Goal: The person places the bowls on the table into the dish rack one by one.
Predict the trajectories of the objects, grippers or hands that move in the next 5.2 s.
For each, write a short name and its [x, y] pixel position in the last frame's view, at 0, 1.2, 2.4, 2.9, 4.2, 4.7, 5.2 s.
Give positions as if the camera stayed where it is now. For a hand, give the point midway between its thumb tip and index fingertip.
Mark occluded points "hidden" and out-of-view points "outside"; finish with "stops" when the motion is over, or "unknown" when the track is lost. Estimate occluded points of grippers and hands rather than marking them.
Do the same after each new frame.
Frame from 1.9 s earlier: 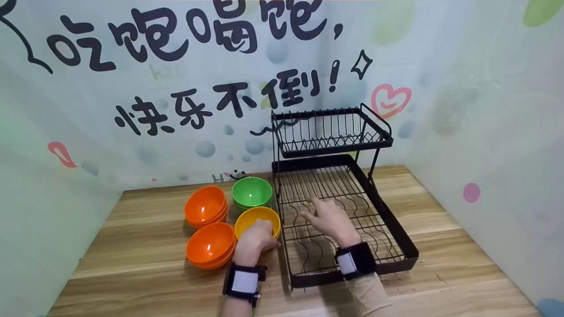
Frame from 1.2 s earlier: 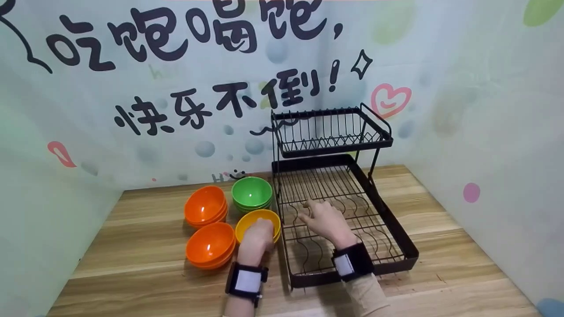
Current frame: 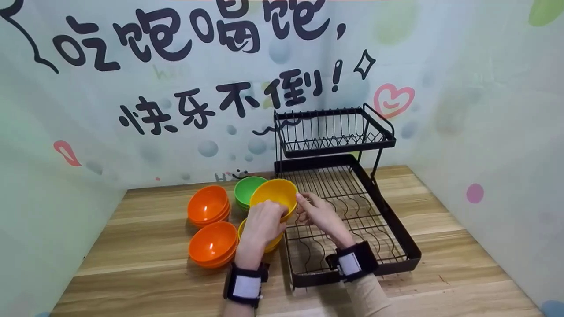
yellow plastic bowl: [274, 199] [301, 186] [303, 192] [305, 195] [300, 203] stops
left hand: [281, 215] [281, 214] [285, 225] [285, 225] [284, 225] [284, 226] [278, 232]
right hand: [296, 188] [313, 175] [308, 176] [309, 179] [304, 188] [304, 187] [306, 183]

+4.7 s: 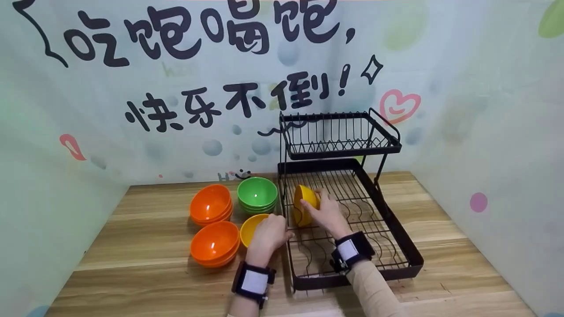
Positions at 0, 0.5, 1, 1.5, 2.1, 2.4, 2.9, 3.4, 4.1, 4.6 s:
yellow plastic bowl: [262, 233] [262, 233] [263, 233] [262, 232] [261, 218] [271, 201] [289, 195] [299, 192] [325, 183] [334, 182]
left hand: [286, 228] [280, 234] [275, 242] [272, 234] [267, 226] [275, 216] [288, 212] [299, 209] [290, 220] [288, 226]
right hand: [307, 189] [310, 186] [297, 196] [294, 201] [299, 195] [299, 188] [304, 184] [310, 181] [336, 173] [342, 171]

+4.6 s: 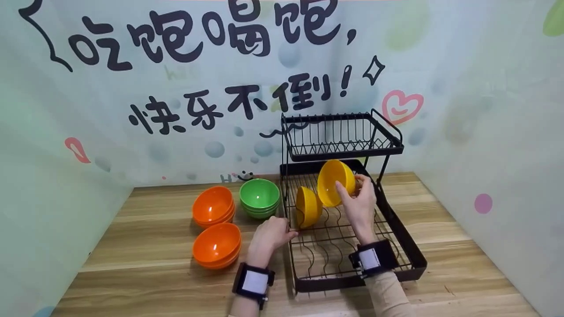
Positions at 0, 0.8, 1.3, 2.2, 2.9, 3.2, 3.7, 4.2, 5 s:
yellow plastic bowl: [336, 183] [336, 192] [331, 196] [326, 204] [322, 206] [322, 206] [323, 207] [320, 207] [323, 211]
left hand: [290, 227] [290, 227] [290, 228] [290, 228] [290, 228] [289, 228] [289, 228] [290, 227] [271, 197]
right hand: [344, 173] [339, 178] [335, 183] [328, 189] stops

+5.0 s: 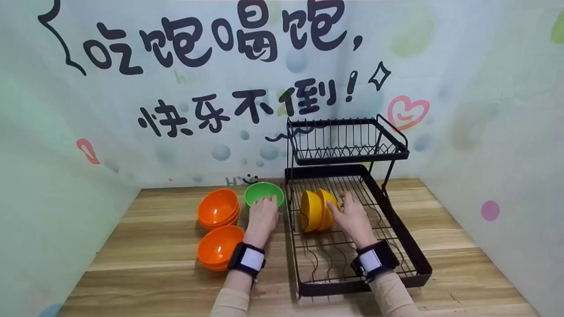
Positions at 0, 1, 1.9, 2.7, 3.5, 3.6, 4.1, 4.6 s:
green plastic bowl: [264, 195] [266, 199] [267, 195] [290, 199] [313, 199] [314, 199] [316, 199] [329, 196]
left hand: [276, 200] [265, 204] [263, 207] [286, 215] [308, 216] [310, 216] [315, 215] [302, 218]
right hand: [333, 193] [331, 192] [330, 190] [321, 188] [323, 184] [324, 184] [328, 180] [342, 175]

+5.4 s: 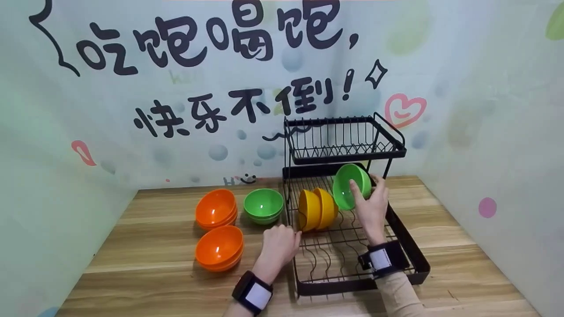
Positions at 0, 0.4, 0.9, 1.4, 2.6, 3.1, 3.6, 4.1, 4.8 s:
green plastic bowl: [352, 186] [354, 188] [353, 193] [350, 198] [340, 205] stops
right hand: [359, 171] [359, 172] [355, 176] [350, 181] [343, 190] stops

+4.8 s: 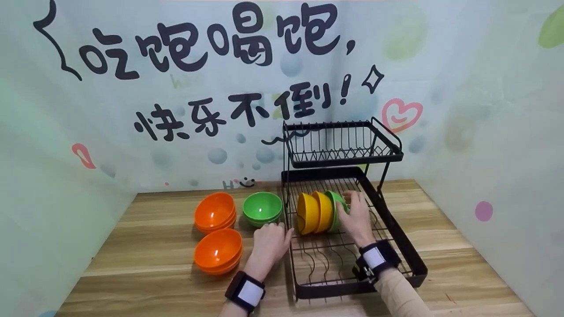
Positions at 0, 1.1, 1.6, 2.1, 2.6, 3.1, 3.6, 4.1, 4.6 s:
green plastic bowl: [262, 206] [263, 206] [263, 206] [265, 209] [265, 210] [264, 203] [276, 194] [292, 199] [306, 201]
left hand: [284, 224] [270, 212] [269, 215] [270, 215] [267, 217] [267, 211] [278, 206] [292, 213] [301, 217]
right hand: [339, 191] [338, 193] [338, 193] [338, 193] [338, 193] [337, 193] [336, 192] [329, 190] [327, 190]

